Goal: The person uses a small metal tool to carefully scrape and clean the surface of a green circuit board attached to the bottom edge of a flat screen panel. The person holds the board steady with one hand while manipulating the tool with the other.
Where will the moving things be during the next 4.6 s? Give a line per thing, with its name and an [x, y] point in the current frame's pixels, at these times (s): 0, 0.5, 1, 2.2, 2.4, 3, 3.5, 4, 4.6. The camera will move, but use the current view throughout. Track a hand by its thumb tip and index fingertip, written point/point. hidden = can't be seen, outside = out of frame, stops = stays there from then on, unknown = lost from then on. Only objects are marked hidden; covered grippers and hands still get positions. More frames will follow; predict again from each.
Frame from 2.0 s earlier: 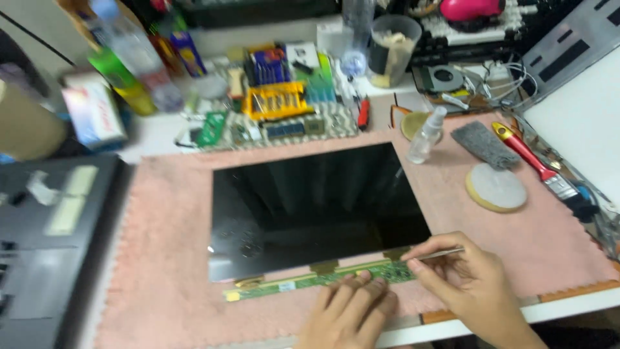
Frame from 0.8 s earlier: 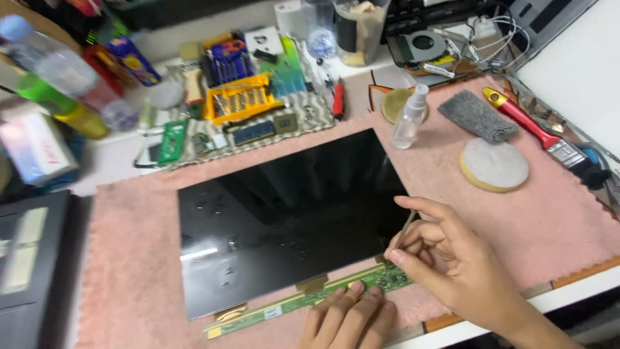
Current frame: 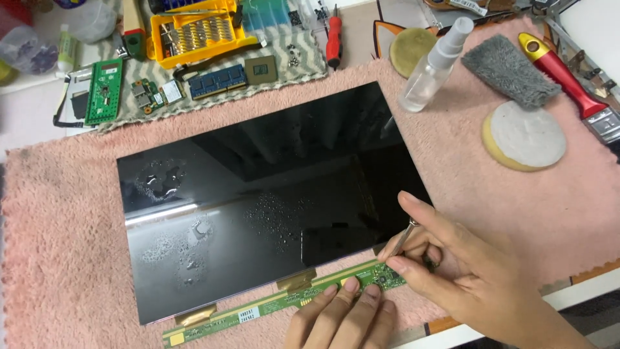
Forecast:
left hand: [384, 296]/[390, 296] [386, 302]/[391, 301] [386, 302]/[389, 300] outside/[389, 302] outside/[390, 303] outside/[389, 301] stops
right hand: [398, 271]/[400, 196] [397, 272]/[394, 199] [396, 271]/[390, 201] [397, 285]/[395, 229] [397, 273]/[405, 213] [389, 267]/[407, 198] [387, 262]/[409, 194] stops

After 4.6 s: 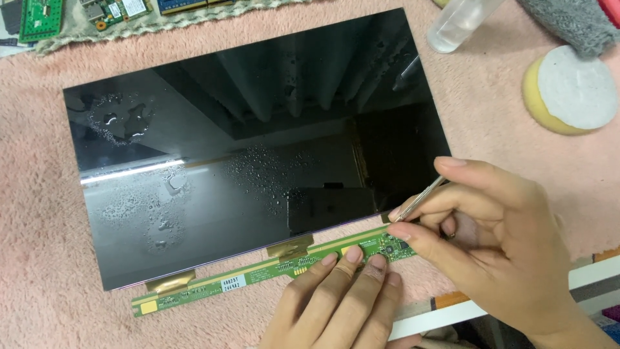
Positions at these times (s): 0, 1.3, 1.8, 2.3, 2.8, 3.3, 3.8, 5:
small silver precision screwdriver: [415, 205] [424, 207] [419, 209] [419, 208] [417, 209] [420, 209] [422, 212] [428, 221]
left hand: [425, 338]/[395, 275] [426, 338]/[398, 271] [424, 335]/[396, 271] [425, 337]/[397, 270] [427, 335]/[397, 270] [427, 334]/[397, 270] [426, 335]/[397, 271] outside/[394, 278]
right hand: [398, 228]/[437, 154] [400, 231]/[443, 157] [399, 233]/[440, 159] [398, 232]/[436, 154] [396, 230]/[435, 158] [400, 231]/[431, 160] [402, 238]/[435, 164] [409, 239]/[438, 171]

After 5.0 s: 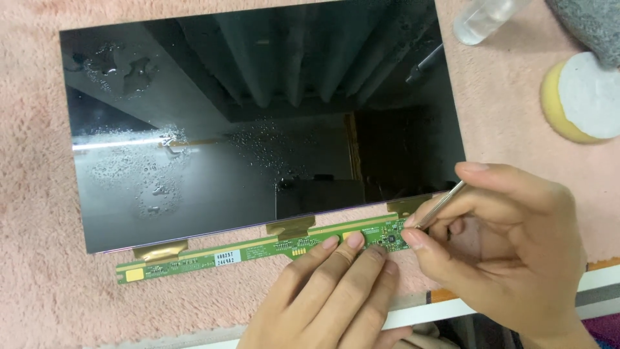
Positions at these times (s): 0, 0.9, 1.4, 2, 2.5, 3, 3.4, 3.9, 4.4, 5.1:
left hand: [411, 338]/[393, 266] [374, 293]/[383, 266] [394, 340]/[382, 272] [385, 324]/[380, 273] [381, 323]/[378, 274] [379, 317]/[377, 273] [379, 312]/[378, 274] [381, 321]/[377, 270] [381, 314]/[381, 270] [382, 320]/[379, 269]
right hand: [410, 229]/[451, 160] [406, 233]/[463, 159] [404, 229]/[461, 168] [403, 231]/[462, 171] [399, 233]/[459, 175] [404, 231]/[462, 169] [401, 231]/[464, 169] [402, 232]/[463, 172] [400, 233]/[461, 175] [401, 228]/[470, 174]

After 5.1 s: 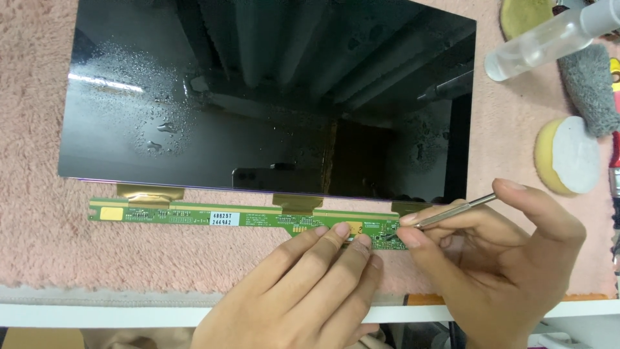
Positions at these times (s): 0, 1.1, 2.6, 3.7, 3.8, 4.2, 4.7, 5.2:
small silver precision screwdriver: [442, 216] [438, 221] [444, 216] [460, 221] [466, 238] [450, 249] [440, 254] [438, 261]
left hand: [376, 312]/[378, 263] [384, 325]/[380, 264] [379, 308]/[380, 263] [365, 280]/[371, 244] [352, 268]/[370, 244] [350, 275]/[368, 244] [357, 285]/[368, 244] [359, 288]/[366, 244]
right hand: [402, 230]/[489, 191] [408, 230]/[483, 198] [407, 232]/[494, 190] [415, 227]/[450, 194] [413, 231]/[440, 221] [398, 234]/[422, 228] [395, 261]/[409, 234] [392, 267]/[403, 240]

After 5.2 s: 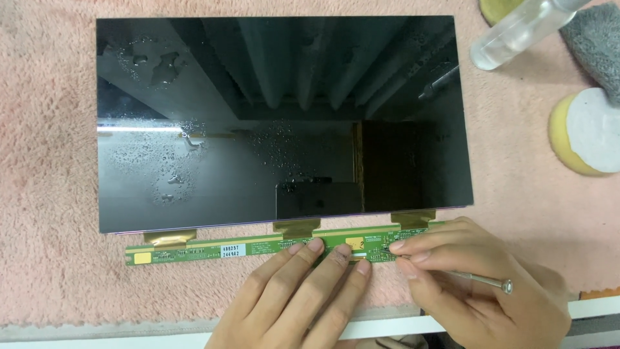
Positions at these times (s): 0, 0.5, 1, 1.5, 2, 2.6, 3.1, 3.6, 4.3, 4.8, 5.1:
small silver precision screwdriver: [449, 270] [450, 272] [451, 275] [449, 275] [436, 274] [434, 275] [437, 278] [438, 280] [441, 277] stops
left hand: [364, 307]/[366, 263] [372, 315]/[367, 262] [350, 292]/[366, 261] [352, 297]/[365, 261] [356, 302]/[366, 264] [350, 304]/[364, 263] [352, 302]/[364, 265] [362, 323]/[363, 266] [356, 320]/[361, 267] [359, 317]/[363, 269] [358, 323]/[360, 269]
right hand: [404, 280]/[409, 253] [396, 271]/[409, 257] [399, 262]/[411, 263] [394, 264]/[407, 258] [394, 264]/[401, 245] [395, 269]/[402, 248] [396, 268]/[403, 247] [392, 271]/[404, 253] [400, 272]/[404, 249] [399, 274]/[411, 249] [396, 268]/[414, 248]

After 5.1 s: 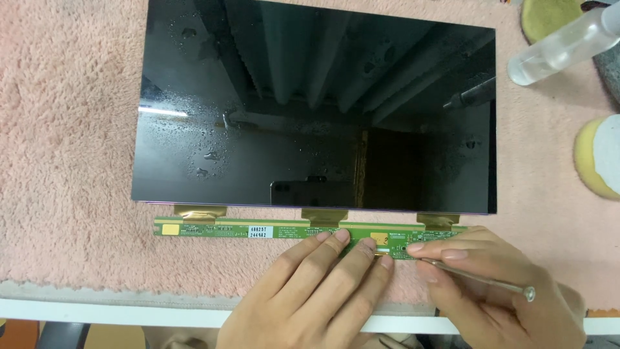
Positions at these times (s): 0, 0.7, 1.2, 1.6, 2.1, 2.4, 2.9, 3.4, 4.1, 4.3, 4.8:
left hand: [384, 314]/[387, 263] [380, 303]/[390, 261] [383, 310]/[387, 263] [380, 304]/[388, 263] [376, 298]/[388, 263] [375, 297]/[388, 262] [377, 295]/[386, 264] [375, 294]/[387, 264] [374, 295]/[386, 263] [371, 292]/[387, 261] [388, 314]/[389, 262]
right hand: [421, 266]/[444, 247] [417, 267]/[441, 250] [411, 268]/[435, 257] [414, 266]/[421, 263] [417, 275]/[419, 270] [417, 273]/[420, 272] [423, 278]/[425, 268] [422, 283]/[415, 265] [424, 280]/[416, 266] [421, 277]/[429, 267] [419, 269]/[427, 268]

